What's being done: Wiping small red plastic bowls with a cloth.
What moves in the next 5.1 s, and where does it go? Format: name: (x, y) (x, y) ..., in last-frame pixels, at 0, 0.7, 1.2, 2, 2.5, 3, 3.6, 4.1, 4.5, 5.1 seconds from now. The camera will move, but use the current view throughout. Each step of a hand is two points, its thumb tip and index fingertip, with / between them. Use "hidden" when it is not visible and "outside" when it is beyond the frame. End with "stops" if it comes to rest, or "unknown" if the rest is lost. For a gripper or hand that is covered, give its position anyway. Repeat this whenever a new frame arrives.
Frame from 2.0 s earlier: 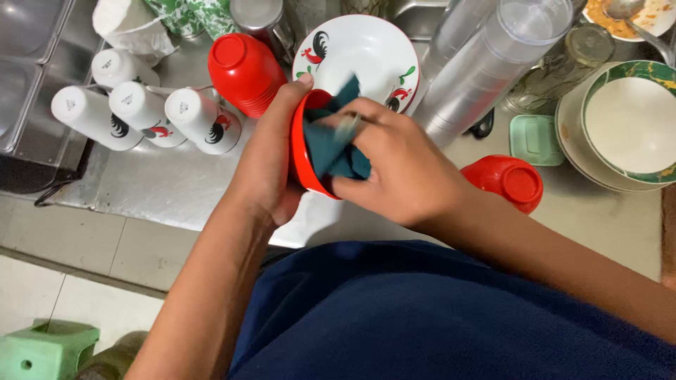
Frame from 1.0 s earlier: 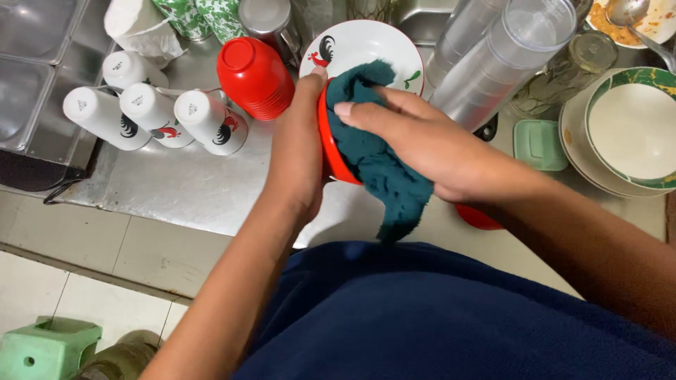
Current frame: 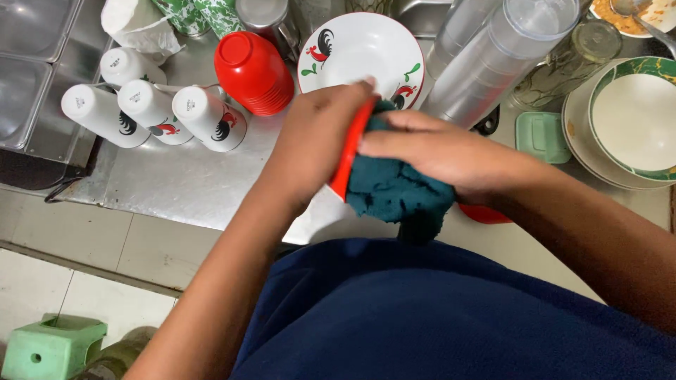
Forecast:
small red plastic bowl: (348, 150) (329, 140) (302, 154) (307, 146) (343, 134) (378, 132) (365, 106) (366, 100) (355, 124) (402, 157)
dark teal cloth: (395, 179) (373, 145) (358, 164) (333, 123) (369, 103) (402, 88) (394, 113) (397, 164) (395, 139) (433, 161)
left hand: (364, 82)/(375, 110) (310, 84)/(349, 96) (285, 101)/(315, 107) (307, 73)/(340, 99) (342, 59)/(376, 77) (380, 51)/(404, 78) (401, 68)/(391, 73) (397, 69)/(385, 62) (356, 38)/(389, 64) (409, 80)/(420, 111)
right hand: (366, 139)/(352, 143) (370, 106)/(338, 125) (341, 106)/(320, 145) (316, 145)/(327, 115) (353, 135)/(361, 90) (389, 118)/(401, 79) (361, 136)/(371, 113) (382, 121)/(373, 96) (359, 84)/(358, 88) (405, 135)/(399, 124)

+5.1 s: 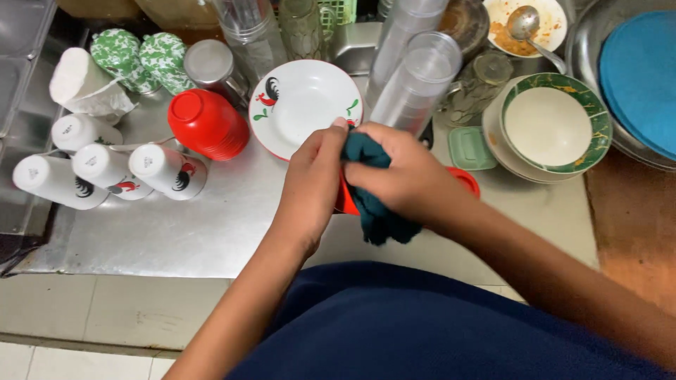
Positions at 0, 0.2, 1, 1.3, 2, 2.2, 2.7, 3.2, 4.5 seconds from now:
small red plastic bowl: (348, 190) (378, 171) (377, 209) (369, 194) (341, 157) (333, 147) (332, 133) (317, 134) (310, 138)
dark teal cloth: (375, 190) (417, 229) (411, 217) (407, 218) (357, 177) (363, 207) (369, 196) (355, 195) (338, 194)
left hand: (340, 124)/(357, 146) (404, 154)/(389, 151) (370, 152)/(387, 163) (367, 141)/(384, 159) (327, 116)/(359, 137) (355, 128)/(364, 139) (341, 115)/(357, 129) (327, 116)/(342, 125) (321, 123)/(328, 125)
right hand: (345, 171)/(341, 160) (379, 208)/(359, 194) (392, 177)/(378, 174) (379, 175)/(365, 181) (340, 151)/(349, 124) (347, 175)/(344, 154) (347, 167)/(342, 162) (331, 165)/(327, 158) (315, 162)/(319, 153)

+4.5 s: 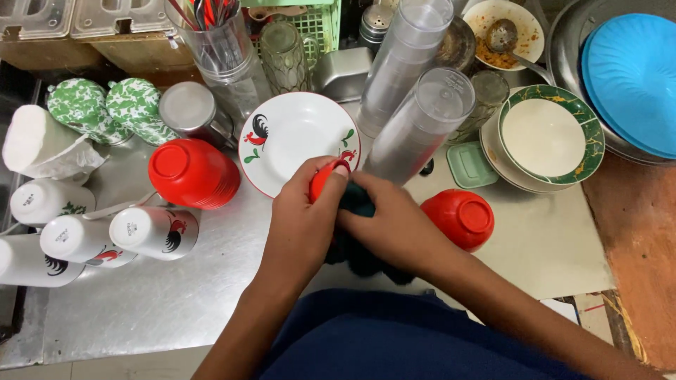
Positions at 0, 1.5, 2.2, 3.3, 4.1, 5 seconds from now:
small red plastic bowl: (326, 185) (66, 172) (125, 162) hidden (118, 176) (118, 176)
small red plastic bowl: (466, 218) (466, 218) (466, 218) (449, 212) (470, 193) (281, 229)
left hand: (339, 170)/(341, 167) (16, 154)/(49, 137) (145, 168)/(117, 138) (152, 132)/(141, 116) (273, 181)/(265, 166) (235, 211)/(280, 192)
right hand: (334, 210)/(334, 196) (370, 243)/(365, 219) (363, 241)/(361, 217) (431, 245)/(449, 181) (446, 226)/(472, 160) (327, 203)/(325, 181)

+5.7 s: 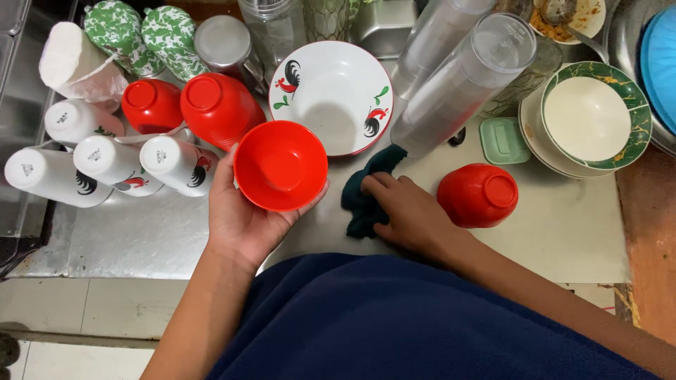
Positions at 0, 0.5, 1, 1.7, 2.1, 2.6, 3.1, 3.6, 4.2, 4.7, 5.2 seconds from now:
dark teal cloth: (368, 196) (309, 165) (325, 193) (321, 196) (328, 178) (318, 181) (311, 167) (321, 176) (345, 179) (336, 180) (336, 179)
small red plastic bowl: (280, 166) (292, 176) (298, 166) (297, 163) (313, 165) (304, 150) (296, 156) (308, 140) (340, 145) (328, 143) (328, 146)
left hand: (237, 144)/(278, 130) (269, 132)/(318, 140) (266, 122)/(310, 130) (271, 119)/(312, 129) (300, 121)/(319, 138) (281, 113)/(315, 122) (277, 120)/(309, 125) (288, 110)/(333, 124) (331, 112)/(367, 134) (315, 107)/(362, 124) (308, 110)/(352, 132)
right hand: (376, 227)/(362, 189) (328, 207)/(290, 157) (294, 167)/(292, 176) (293, 160)/(286, 167) (317, 194)/(314, 147) (306, 152)/(322, 128) (315, 188)/(306, 127) (326, 137)/(325, 159) (366, 139)/(360, 159) (340, 174)/(348, 128) (325, 208)/(319, 135)

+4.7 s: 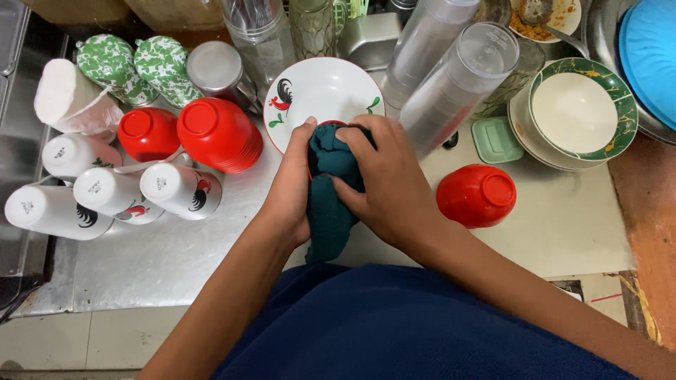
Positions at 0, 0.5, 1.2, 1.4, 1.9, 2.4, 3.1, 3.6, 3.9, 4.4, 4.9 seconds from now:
dark teal cloth: (334, 188) (335, 186) (330, 180) (345, 170) (347, 151) (346, 170) (353, 185) (349, 186) (346, 138) (341, 134) (337, 147)
small red plastic bowl: (323, 152) (323, 154) (332, 143) (328, 142) (323, 137) (335, 162) (351, 143) (342, 139) (330, 136) (320, 135) (319, 134)
left hand: (307, 118)/(355, 130) (300, 121)/(346, 139) (306, 114)/(348, 130) (310, 112)/(353, 130) (311, 111)/(343, 116) (335, 112)/(350, 134) (339, 117)/(350, 135) (330, 110)/(344, 121) (305, 98)/(337, 101) (298, 110)/(339, 106) (302, 108)/(341, 109)
right hand: (337, 181)/(342, 136) (326, 217)/(313, 145) (333, 151)/(327, 137) (333, 171)/(337, 133) (348, 125)/(331, 136) (333, 193)/(335, 149) (352, 180)/(342, 159) (344, 175)/(337, 149) (340, 156)/(339, 106) (331, 146)/(336, 103) (332, 157)/(331, 117)

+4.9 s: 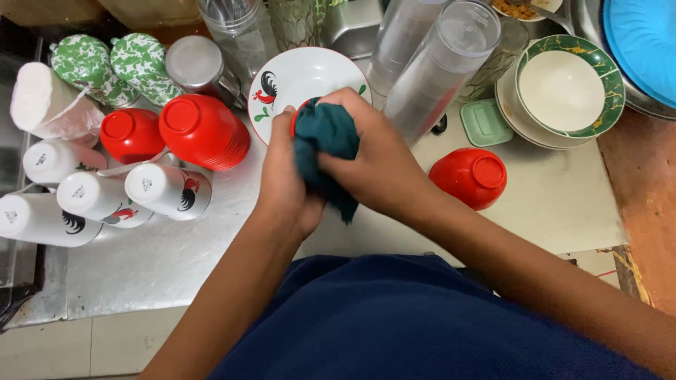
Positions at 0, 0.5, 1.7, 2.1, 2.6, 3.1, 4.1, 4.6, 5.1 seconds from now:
dark teal cloth: (325, 146) (336, 167) (340, 161) (361, 152) (387, 109) (360, 121) (347, 130) (383, 122) (358, 132)
small red plastic bowl: (306, 133) (311, 137) (316, 139) (325, 135) (304, 131) (299, 124) (312, 138) (330, 147) (334, 157)
left hand: (287, 107)/(327, 106) (297, 111)/(340, 117) (291, 112)/(331, 112) (302, 111)/(336, 95) (267, 112)/(297, 109) (332, 138)/(313, 107) (360, 173)/(341, 129) (347, 166)/(333, 140) (355, 174)/(351, 135)
right hand: (320, 156)/(317, 115) (330, 151)/(327, 124) (328, 156)/(323, 119) (353, 133)/(347, 99) (398, 87)/(391, 65) (342, 124)/(350, 77) (334, 147)/(339, 99) (367, 111)/(371, 106) (341, 143)/(357, 100)

